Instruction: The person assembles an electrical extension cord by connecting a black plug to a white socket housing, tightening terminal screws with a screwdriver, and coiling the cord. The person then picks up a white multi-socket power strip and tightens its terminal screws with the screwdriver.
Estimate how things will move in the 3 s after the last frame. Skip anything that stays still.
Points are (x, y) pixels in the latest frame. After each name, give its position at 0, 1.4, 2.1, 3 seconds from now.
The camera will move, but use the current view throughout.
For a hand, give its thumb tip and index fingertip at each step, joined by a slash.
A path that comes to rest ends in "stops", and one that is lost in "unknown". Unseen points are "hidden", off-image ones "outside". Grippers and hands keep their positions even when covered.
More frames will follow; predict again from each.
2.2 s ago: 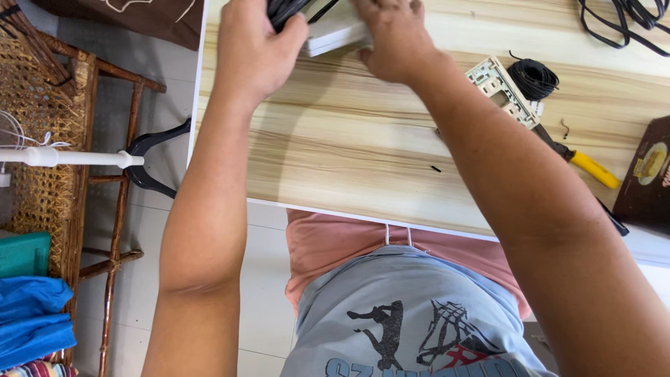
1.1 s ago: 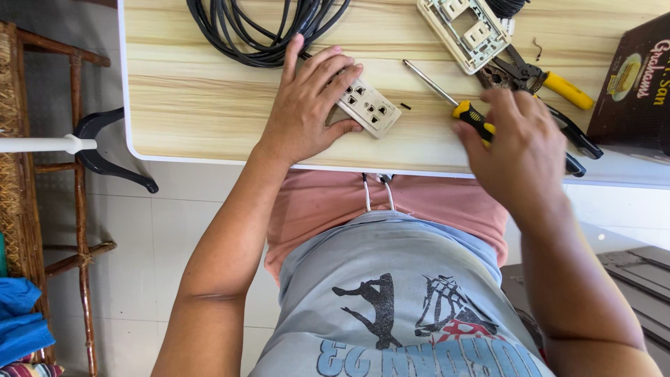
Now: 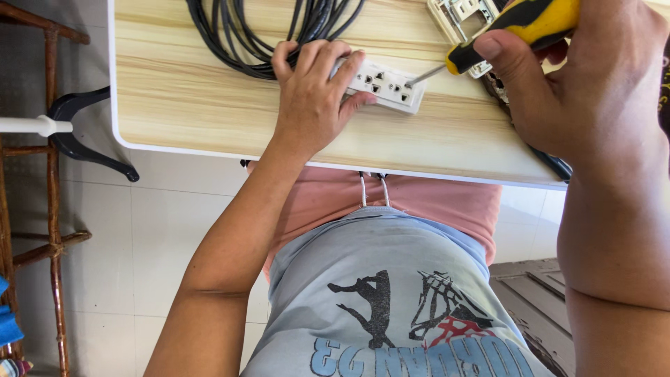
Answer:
yellow and black screwdriver: (487, 44) (439, 46) (438, 40) (409, 32)
left hand: (377, 97)/(360, 53) (371, 96)/(347, 51) stops
right hand: (513, 56)/(547, 10) (435, 55)/(480, 5) (416, 51)/outside (393, 14)/outside

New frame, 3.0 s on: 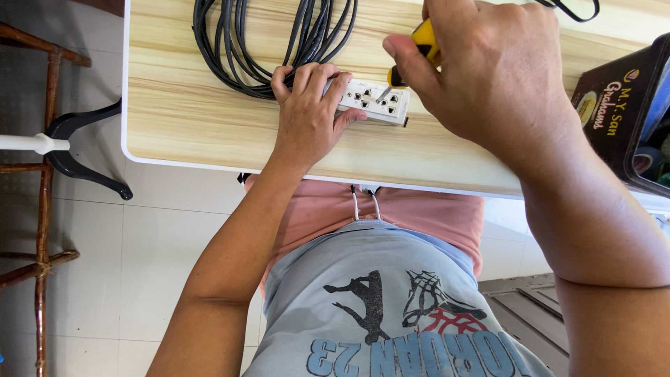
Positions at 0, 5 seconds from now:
right hand: (395, 48)/(434, 19) (415, 36)/(454, 33)

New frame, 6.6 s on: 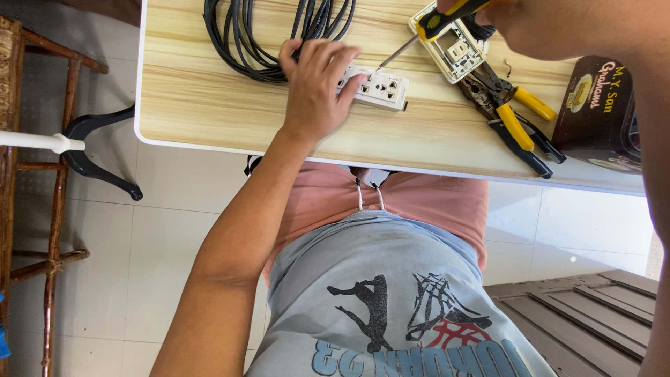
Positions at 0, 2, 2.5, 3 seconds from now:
yellow and black screwdriver: (431, 24) hidden (378, 55) (362, 58)
small metal screw: (378, 69) (362, 54) (362, 54) hidden
left hand: (368, 79)/(358, 51) (350, 96)/(339, 58) stops

